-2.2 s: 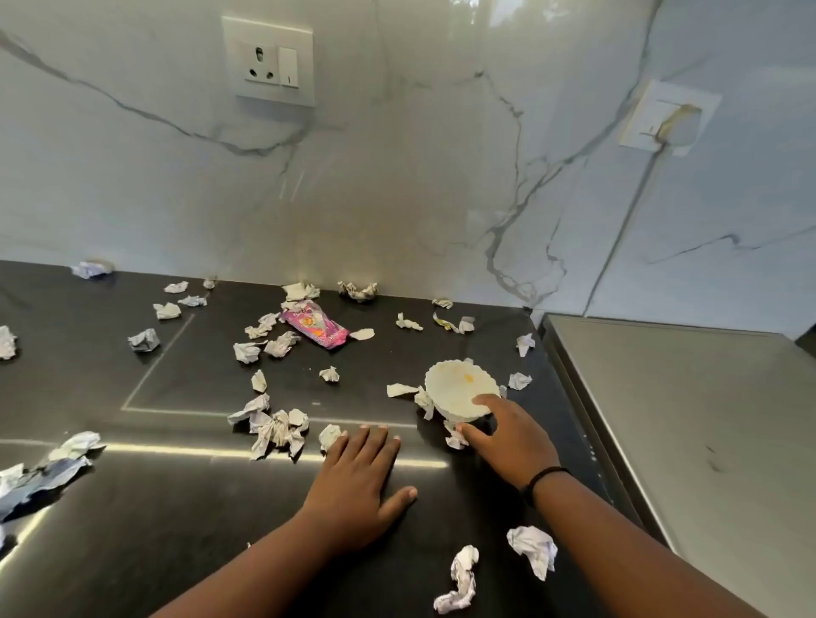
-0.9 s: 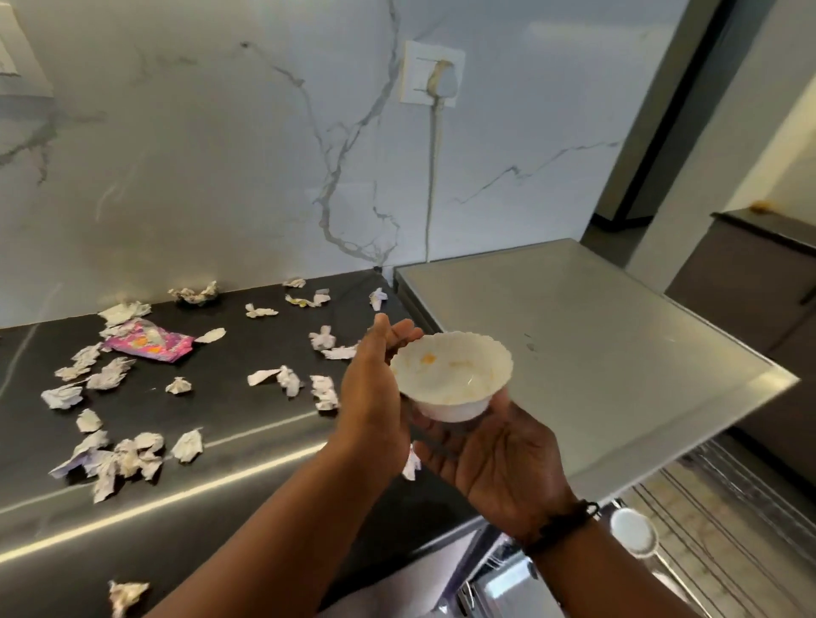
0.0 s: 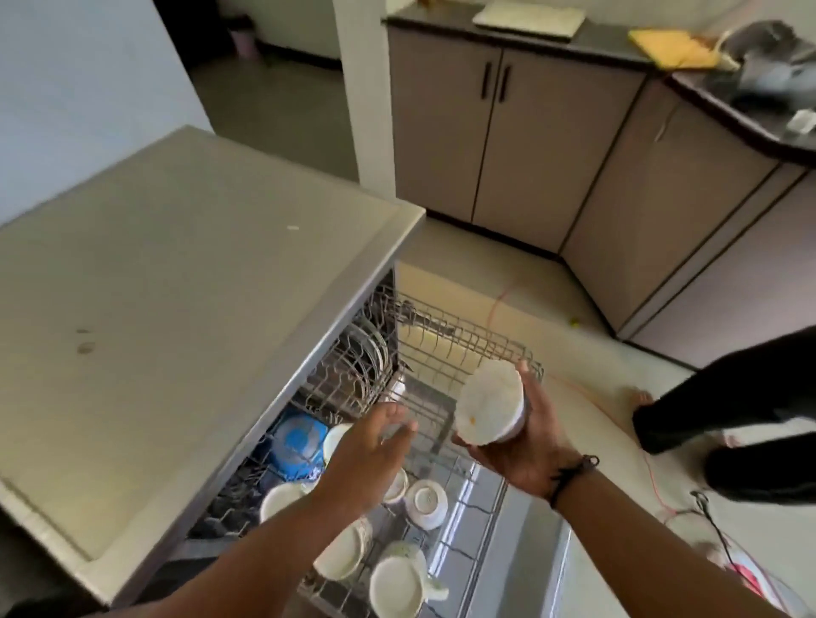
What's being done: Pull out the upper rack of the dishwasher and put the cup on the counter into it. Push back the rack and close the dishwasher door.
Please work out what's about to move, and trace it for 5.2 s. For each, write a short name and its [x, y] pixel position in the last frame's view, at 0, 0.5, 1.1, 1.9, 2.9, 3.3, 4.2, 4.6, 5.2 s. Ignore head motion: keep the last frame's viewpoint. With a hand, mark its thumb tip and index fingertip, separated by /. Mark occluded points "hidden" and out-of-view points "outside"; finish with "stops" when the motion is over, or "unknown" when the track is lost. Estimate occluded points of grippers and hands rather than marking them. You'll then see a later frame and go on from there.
small white bowl: [491, 403] [479, 405] [460, 396] [332, 337] stops
grey wire upper dishwasher rack: [408, 440] [408, 440] [408, 440] [408, 440] [408, 440] [408, 440] [377, 416] [306, 378] [295, 369]
left hand: [420, 424]/[420, 414] [408, 443]/[399, 421] [412, 456]/[408, 438] [438, 573]/[423, 549] outside outside/[525, 617] [401, 531]/[399, 515] [281, 489]/[300, 458] [262, 481]/[274, 465]
right hand: [516, 366]/[472, 391] [453, 385]/[485, 379] [440, 405]/[465, 381] [503, 477]/[498, 453] [593, 590]/[588, 532] [613, 433]/[606, 452] [473, 392]/[453, 406] [378, 345]/[360, 367] [360, 332]/[355, 348]

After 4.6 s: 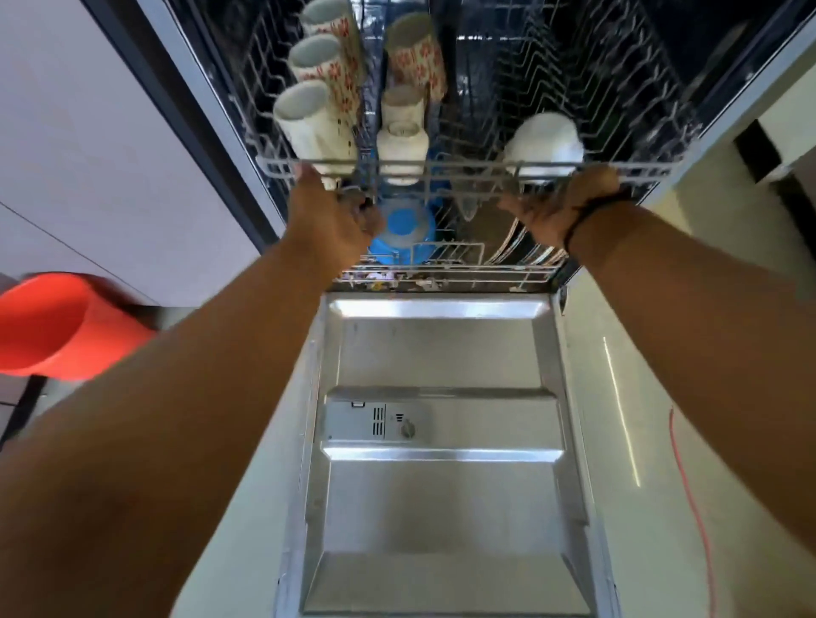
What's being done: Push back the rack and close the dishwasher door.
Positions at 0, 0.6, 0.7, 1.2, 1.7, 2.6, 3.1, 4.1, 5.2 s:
steel dishwasher door: [444, 452] [444, 452] [444, 452] [444, 452] [442, 449] [506, 467] [497, 138] [471, 97] hidden
left hand: [320, 162]/[370, 176] [321, 149]/[351, 169] [326, 175]/[359, 198] [338, 570]/[358, 599] outside/[346, 611] [96, 604]/[268, 575] outside/[259, 19] outside outside
right hand: [584, 161]/[530, 167] [581, 136]/[549, 170] [580, 165]/[544, 184] [534, 578]/[525, 609] [560, 585]/[537, 584] outside/[764, 543] outside [675, 13]/outside outside

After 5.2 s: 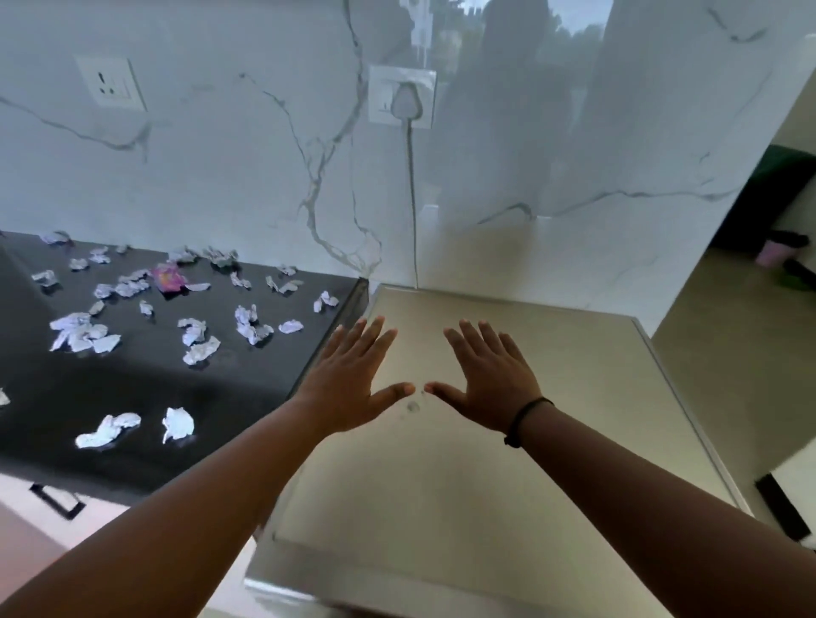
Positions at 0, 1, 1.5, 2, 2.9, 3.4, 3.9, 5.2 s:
left hand: [411, 386]/[391, 323] [346, 157]/[328, 115] [361, 209]/[353, 173] [405, 526]/[401, 484] outside/[334, 529] [305, 610]/[335, 531] [312, 607]/[336, 534] outside/[360, 487]
right hand: [428, 382]/[449, 323] [375, 154]/[378, 101] [377, 230]/[389, 186] [448, 512]/[479, 479] outside/[551, 545] outside/[529, 522] outside/[541, 528] outside/[543, 529]

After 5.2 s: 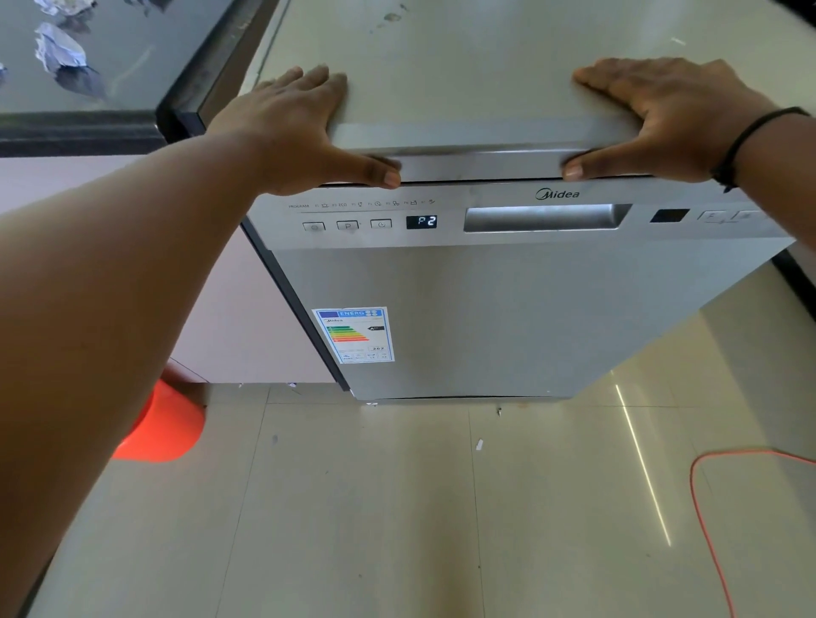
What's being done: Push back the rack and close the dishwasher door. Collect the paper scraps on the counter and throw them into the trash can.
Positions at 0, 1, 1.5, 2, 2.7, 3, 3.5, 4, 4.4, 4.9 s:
bunch of crumpled paper scraps: outside outside outside outside outside [21, 35] outside [68, 1] outside outside
bunch of crumpled paper scraps: [59, 48] [59, 48] [59, 48] [59, 48] [70, 58] outside outside outside outside outside
left hand: [399, 178]/[344, 65] [398, 172]/[340, 57] [387, 172]/[330, 68] [108, 84]/[118, 31] outside [11, 6]/[24, 34] outside [77, 17]/outside outside outside
right hand: [568, 162]/[585, 66] [574, 162]/[581, 60] [571, 156]/[589, 64] [202, 85]/[299, 55] [39, 45]/[58, 26] outside outside outside outside outside

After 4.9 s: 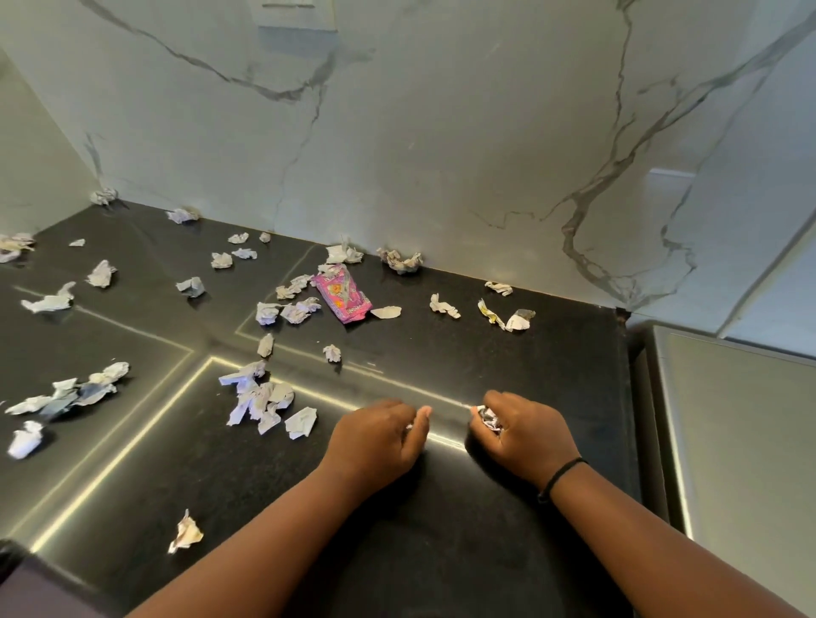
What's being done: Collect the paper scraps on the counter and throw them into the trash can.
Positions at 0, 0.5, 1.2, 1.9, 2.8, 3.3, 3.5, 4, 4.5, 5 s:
bunch of crumpled paper scraps: [405, 429] [288, 431] [184, 520] outside outside outside hidden hidden hidden hidden
bunch of crumpled paper scraps: [488, 418] [436, 441] [427, 454] outside outside outside hidden hidden hidden hidden
bunch of white paper scraps: [258, 396] [258, 396] [258, 396] [258, 396] [258, 396] [258, 396] [258, 396] [258, 396] [258, 396] [286, 391]
left hand: [428, 413]/[404, 436] [317, 428]/[297, 434] [225, 501]/[191, 512] outside outside outside outside outside [209, 527]/[176, 409] [305, 394]/[269, 335]
right hand: [475, 414]/[493, 423] [425, 439]/[436, 439] [413, 448]/[426, 451] outside outside outside outside outside [442, 474]/[514, 440] [488, 333]/[542, 308]

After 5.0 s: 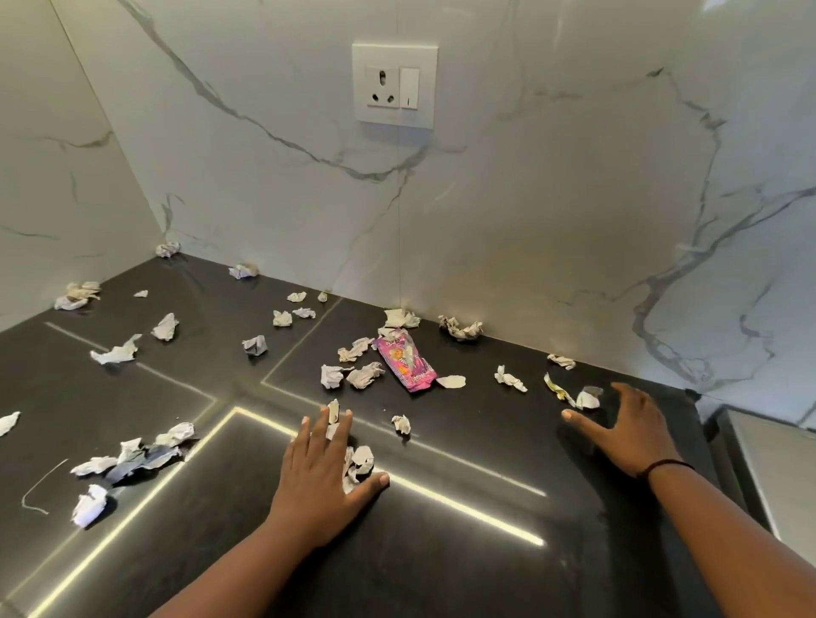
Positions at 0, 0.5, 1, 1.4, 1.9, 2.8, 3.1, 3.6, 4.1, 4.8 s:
bunch of white paper scraps: [354, 464] [360, 402] [368, 376] [360, 363] [346, 421] outside outside outside outside hidden
bunch of mixed paper scraps: [576, 396] [466, 329] [432, 341] [459, 352] [414, 416] outside outside outside outside hidden
pink wrapper: [405, 361] [405, 361] [399, 331] [398, 341] stops
left hand: [385, 472]/[342, 404] [393, 414]/[346, 348] [386, 371]/[368, 373] [363, 365]/[353, 367] [362, 406]/[344, 424] outside outside outside outside outside
right hand: [566, 412]/[611, 386] [436, 375]/[460, 322] [411, 349]/[432, 346] [451, 351]/[453, 349] [388, 414]/[425, 414] outside outside outside outside outside

